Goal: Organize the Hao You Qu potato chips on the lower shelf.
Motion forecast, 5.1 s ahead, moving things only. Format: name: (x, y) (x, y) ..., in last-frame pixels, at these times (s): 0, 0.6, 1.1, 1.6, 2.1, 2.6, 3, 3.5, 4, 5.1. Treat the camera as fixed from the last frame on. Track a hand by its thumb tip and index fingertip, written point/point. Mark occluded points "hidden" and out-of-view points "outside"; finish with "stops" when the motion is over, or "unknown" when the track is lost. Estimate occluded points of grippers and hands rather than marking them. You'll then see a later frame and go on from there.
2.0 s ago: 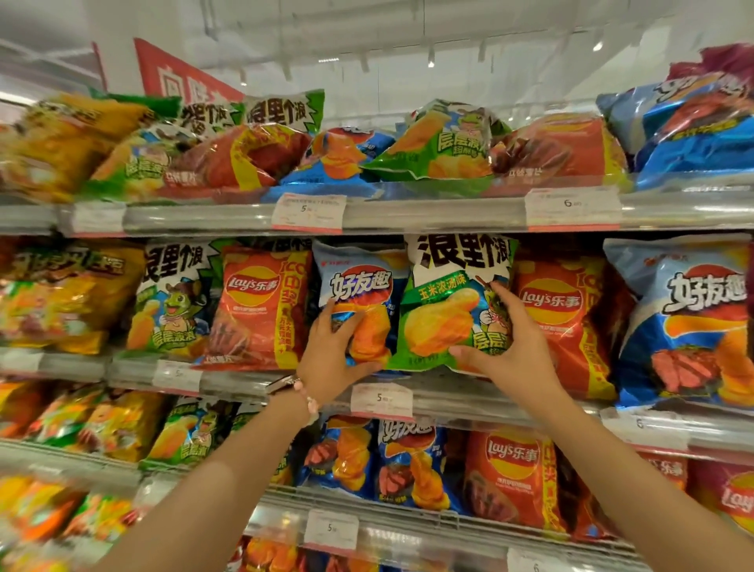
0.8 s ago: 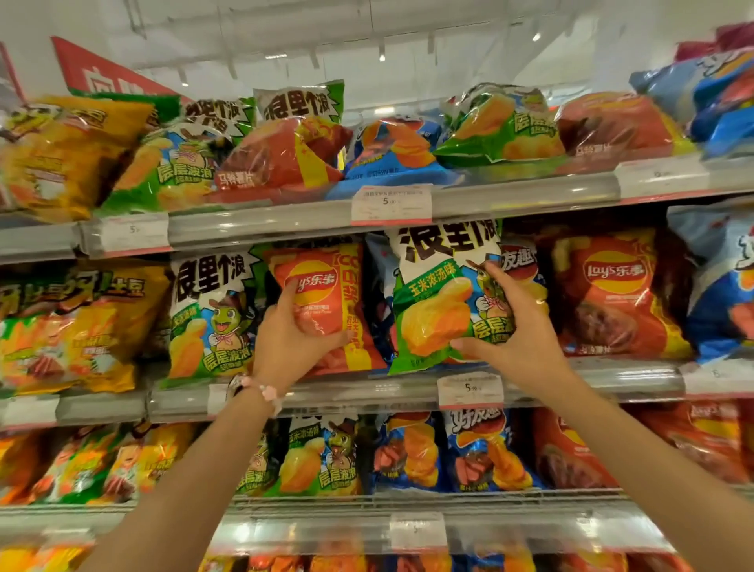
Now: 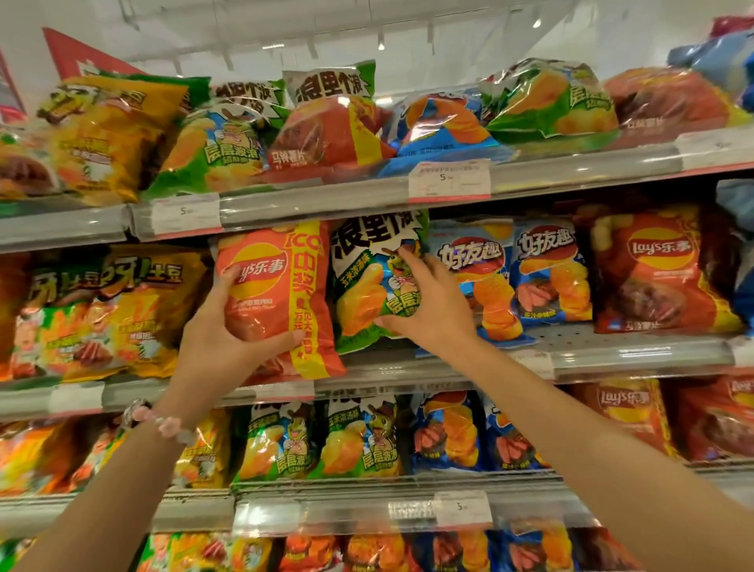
green Lang Li Ge Lang chip bag: (377, 278) (374, 283) (387, 284) (353, 291) stops
red Lay's chip bag: (277, 302) (282, 302) (313, 312) (408, 299) (535, 302) outside outside outside outside outside
blue Hao You Qu chip bag: (740, 248) (740, 248) (740, 248) (740, 248) (740, 248) (740, 248) (740, 248) (748, 256) (752, 257) (592, 283)
left hand: (300, 337)/(243, 261) (307, 342)/(252, 260) (342, 359)/(282, 271) (446, 364)/(379, 260) (507, 317)/(466, 258) (676, 274)/(621, 241) outside outside/(732, 212) outside/(712, 201) (598, 313)/(552, 237)
right hand: (373, 316)/(400, 242) (353, 333)/(379, 268) (376, 284)/(393, 255) (392, 301)/(459, 244) (532, 303)/(593, 247) outside outside outside outside outside

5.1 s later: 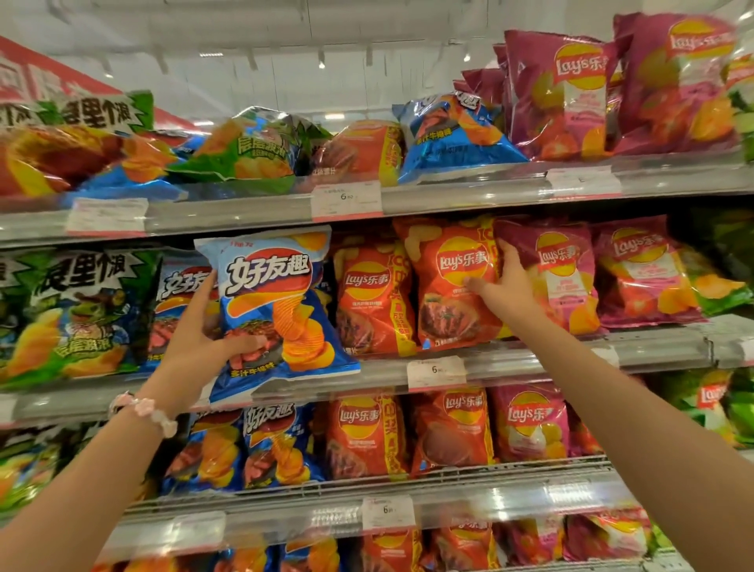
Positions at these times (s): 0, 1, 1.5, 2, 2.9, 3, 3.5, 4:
blue Hao You Qu chip bag: (273, 313) (285, 293) (299, 298) (293, 293) (290, 305) stops
blue Hao You Qu chip bag: (457, 138) (457, 138) (457, 138) (457, 138) (446, 142) (445, 142) (442, 126) (411, 85)
left hand: (258, 342)/(220, 271) (273, 321)/(253, 262) (282, 328)/(264, 267) (276, 311)/(267, 285) (312, 216)/(348, 174) (311, 217)/(349, 173) (313, 213)/(347, 175) (325, 216)/(340, 175)
right hand: (462, 280)/(495, 242) (439, 277)/(454, 257) (437, 283)/(452, 267) (432, 274)/(442, 247) (414, 156)/(429, 111) (426, 161)/(424, 112) (436, 153)/(433, 102) (406, 122)/(415, 52)

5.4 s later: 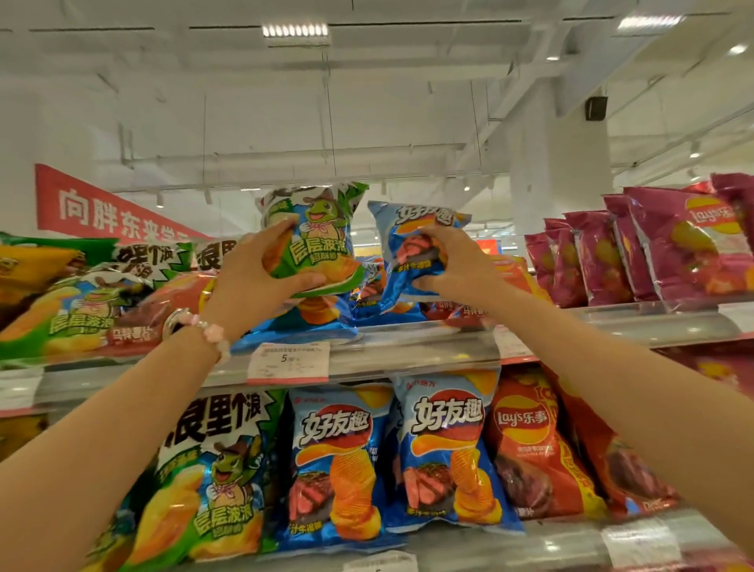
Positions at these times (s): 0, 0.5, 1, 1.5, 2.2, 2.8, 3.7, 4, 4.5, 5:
blue Hao You Qu chip bag: (412, 254) (400, 285) (407, 289) stops
green Lang Li Ge Lang chip bag: (316, 239) (256, 243) (298, 252) (316, 235) (321, 238) (282, 235) (219, 301) (222, 293) stops
red Lay's chip bag: (165, 313) (165, 313) (165, 313) (165, 313) (223, 307) (173, 245) (131, 253) (182, 247) (314, 209) (537, 199)
left hand: (324, 278)/(296, 217) (261, 292)/(234, 222) (317, 310)/(286, 235) (284, 314)/(241, 231) (217, 327)/(198, 283) (127, 276)/(105, 216) (71, 297)/(52, 225) (160, 308)/(114, 228) (323, 304)/(280, 220) (520, 345)/(483, 271)
right hand: (414, 283)/(413, 237) (384, 292)/(384, 266) (275, 260)/(320, 213) (310, 251)/(344, 197) (312, 253)/(352, 207) (258, 245)/(306, 203) (190, 278)/(236, 276) (152, 230)/(217, 225) (293, 198)/(354, 202) (538, 190)/(586, 163)

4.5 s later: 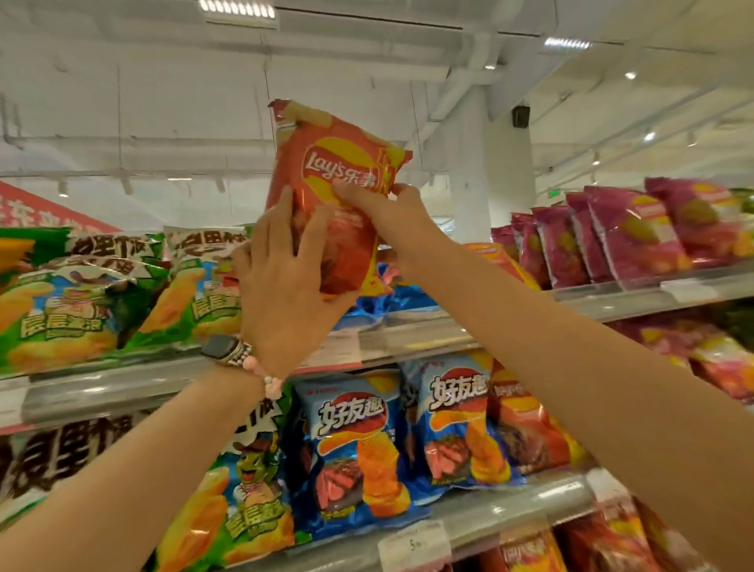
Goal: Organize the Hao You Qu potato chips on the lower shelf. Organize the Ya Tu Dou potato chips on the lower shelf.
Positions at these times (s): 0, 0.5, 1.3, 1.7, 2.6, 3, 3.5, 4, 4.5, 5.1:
red Lay's chip bag: (336, 198) (552, 195) (580, 238) (579, 253) (572, 253) (569, 256) (571, 255) hidden hidden hidden
left hand: (359, 291)/(319, 207) (535, 321)/(491, 258) (538, 334)/(495, 288) (536, 335)/(494, 286) (535, 335)/(497, 289) (523, 336)/(494, 290) (420, 341)/(397, 310) (47, 350)/(20, 305) outside outside
right hand: (333, 185)/(376, 192) (537, 186)/(568, 164) (570, 221)/(591, 198) (548, 254)/(576, 225) (553, 251)/(582, 233) (564, 255)/(583, 240) (481, 268)/(481, 249) (257, 279)/(252, 265) outside outside

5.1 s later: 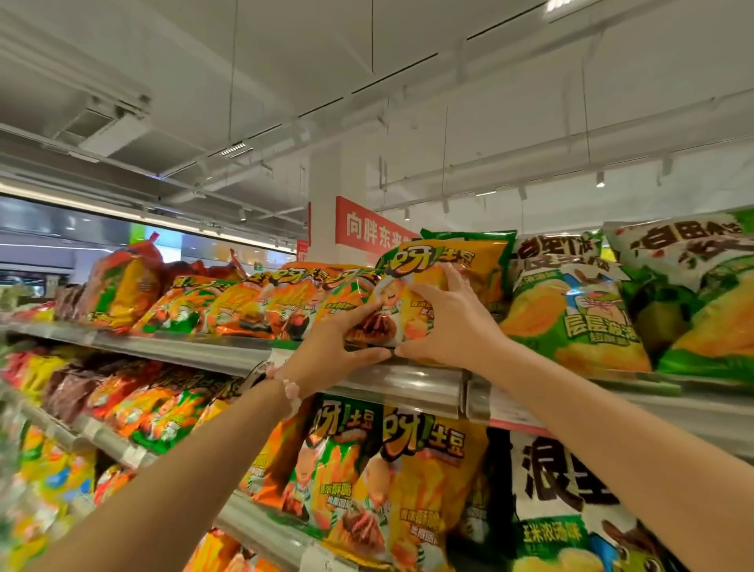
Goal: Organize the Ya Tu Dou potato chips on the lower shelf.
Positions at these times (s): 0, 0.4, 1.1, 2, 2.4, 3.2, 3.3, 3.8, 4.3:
yellow Ya Tu Dou chip bag: (438, 289) (423, 297) (369, 268) (306, 251) (257, 282) (262, 308) stops
orange Ya Tu Dou chip bag: (300, 297) (300, 297) (300, 298) (251, 242) (228, 244) (247, 260) (247, 254) (250, 233) (268, 236)
left hand: (385, 349)/(382, 296) (352, 348)/(349, 291) (284, 329)/(282, 290) (213, 276)/(209, 238) (175, 280)/(178, 242) (181, 302)/(185, 256) (188, 298)/(181, 253) (179, 301)/(169, 253) (174, 330)/(191, 294)
right hand: (390, 343)/(407, 271) (388, 338)/(407, 279) (348, 297)/(364, 243) (297, 276)/(312, 229) (245, 304)/(258, 261) (219, 261)/(249, 234) (186, 267)/(233, 230) (189, 266)/(223, 222) (198, 268)/(228, 229)

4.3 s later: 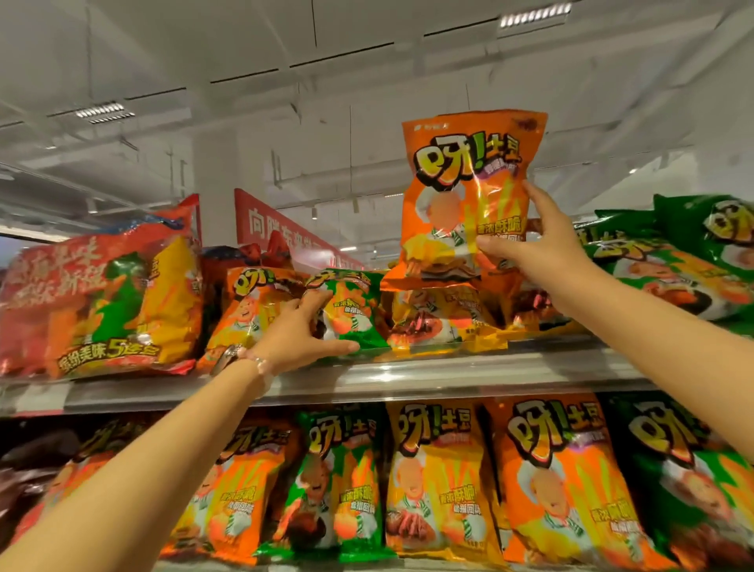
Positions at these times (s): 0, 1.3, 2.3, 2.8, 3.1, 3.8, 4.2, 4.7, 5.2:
orange Ya Tu Dou chip bag: (467, 198) (359, 296) (347, 292) stops
green Ya Tu Dou chip bag: (344, 313) (244, 253) (475, 216) (711, 166) outside outside outside outside outside
left hand: (356, 346)/(331, 289) (248, 309)/(215, 239) (506, 315)/(431, 224) (724, 290)/(652, 188) outside/(717, 247) outside/(730, 279) outside/(728, 282) outside/(726, 284) outside/(753, 323)
right hand: (476, 233)/(523, 173) (340, 305)/(379, 273) (452, 261)/(519, 186) (688, 209)/outside outside outside outside outside outside

